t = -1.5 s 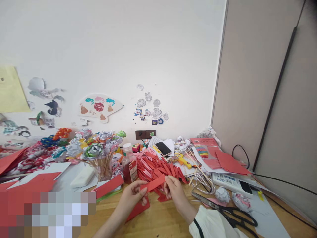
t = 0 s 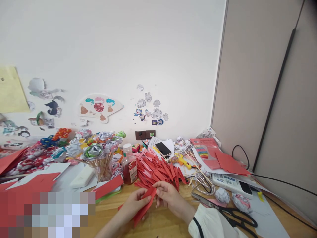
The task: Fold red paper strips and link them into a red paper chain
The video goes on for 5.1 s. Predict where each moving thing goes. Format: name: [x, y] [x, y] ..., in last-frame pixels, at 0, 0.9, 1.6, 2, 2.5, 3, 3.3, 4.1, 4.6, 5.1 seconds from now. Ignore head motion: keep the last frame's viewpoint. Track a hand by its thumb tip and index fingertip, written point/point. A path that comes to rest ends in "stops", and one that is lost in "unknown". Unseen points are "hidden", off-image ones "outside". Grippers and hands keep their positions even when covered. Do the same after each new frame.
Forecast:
red paper strip: [145, 206] [144, 209] [144, 210] [144, 210] [144, 210] [144, 210] [144, 211] [144, 209] [145, 215] [150, 219]
left hand: [154, 196]/[152, 199] [152, 199]/[151, 204] [154, 197]/[149, 203] [153, 200]/[153, 203] [153, 198]/[150, 204] stops
right hand: [157, 192]/[154, 188] [153, 199]/[155, 200] [153, 198]/[157, 198] [152, 199]/[157, 199] [150, 200]/[156, 199] [152, 197]/[156, 200] [153, 199]/[156, 201] [151, 201]/[154, 206] [156, 200]/[159, 207] [158, 204]/[161, 208]

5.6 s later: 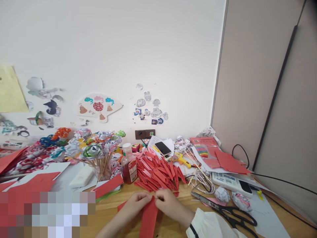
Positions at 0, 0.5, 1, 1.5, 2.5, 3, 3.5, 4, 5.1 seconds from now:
red paper strip: [149, 218] [155, 218] [156, 218] [153, 218] [158, 215] [158, 207] [159, 196] [164, 195] [168, 192]
left hand: [154, 196]/[150, 206] [153, 195]/[153, 205] [153, 196]/[153, 205] [153, 195]/[154, 205] [154, 197]/[154, 203] [152, 187]/[157, 196] [160, 184]/[161, 194] [162, 181]/[164, 191] [169, 179]/[168, 189]
right hand: [157, 201]/[160, 206] [153, 204]/[158, 206] [153, 203]/[158, 204] [154, 201]/[158, 204] [154, 194]/[155, 199] [156, 189]/[158, 196] [158, 187]/[161, 191] [161, 187]/[163, 191] [166, 181]/[168, 185]

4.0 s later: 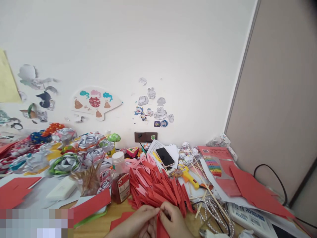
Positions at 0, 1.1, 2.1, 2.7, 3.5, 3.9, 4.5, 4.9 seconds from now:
red paper strip: [161, 227] [167, 222] [170, 227] [168, 227] [168, 232] [168, 231] stops
left hand: [160, 207]/[161, 221] [169, 204]/[167, 216] [167, 201]/[165, 215] [166, 199]/[165, 214] [167, 202]/[167, 215] [168, 201]/[166, 214] [169, 200]/[169, 212] [168, 200]/[168, 212]
right hand: [159, 213]/[160, 219] [166, 204]/[168, 211] [167, 207]/[169, 214] [165, 208]/[167, 216] [166, 206]/[169, 215] [166, 206]/[169, 214] [166, 204]/[169, 212] [167, 204]/[170, 212]

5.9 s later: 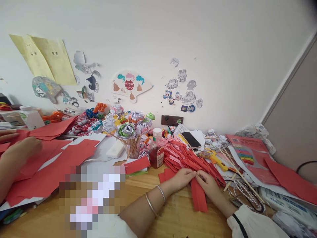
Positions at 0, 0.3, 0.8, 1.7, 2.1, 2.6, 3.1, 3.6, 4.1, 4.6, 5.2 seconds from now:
red paper strip: [198, 193] [197, 192] [197, 190] [196, 189] [196, 190] [197, 190] [198, 190] [193, 189] [191, 188] [192, 190] [190, 187]

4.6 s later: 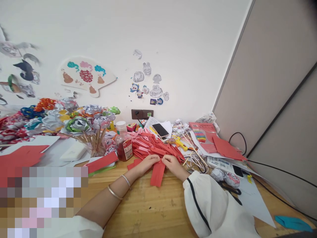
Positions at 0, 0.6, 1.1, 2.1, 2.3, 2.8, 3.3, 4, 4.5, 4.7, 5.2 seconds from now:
red paper strip: [158, 173] [157, 171] [156, 172] [158, 169] [157, 170] [161, 169] [157, 158] [160, 162] [159, 166] [156, 167] [154, 169]
left hand: [162, 159]/[160, 164] [163, 159]/[164, 165] [163, 159]/[162, 165] [162, 157]/[159, 162] [162, 158]/[159, 162] [160, 157]/[158, 160] [154, 150]/[153, 152] [161, 158]/[157, 163] [159, 153]/[159, 163] [162, 157]/[159, 162] [163, 157]/[164, 163]
right hand: [163, 160]/[165, 165] [163, 158]/[164, 165] [162, 160]/[163, 165] [162, 159]/[165, 164] [162, 160]/[165, 165] [164, 157]/[166, 163] [160, 162]/[161, 164] [165, 154]/[164, 158] [163, 158]/[162, 160] [162, 159]/[161, 162] [161, 161]/[162, 165]

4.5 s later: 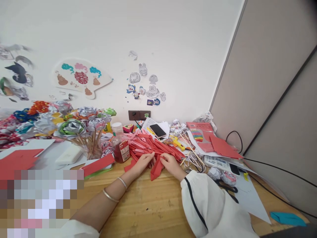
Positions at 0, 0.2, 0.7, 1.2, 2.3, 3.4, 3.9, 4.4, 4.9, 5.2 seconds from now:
red paper strip: [157, 167] [153, 168] [151, 170] [151, 171] [159, 169] [161, 168] [160, 170] [159, 173] [156, 171] [158, 170]
left hand: [156, 154]/[156, 164] [159, 158]/[157, 163] [160, 158]/[161, 163] [160, 161]/[158, 167] [158, 157]/[155, 163] [159, 159]/[159, 162] [158, 161]/[160, 163] [159, 162]/[161, 164] [159, 159]/[159, 160] [156, 154]/[157, 161]

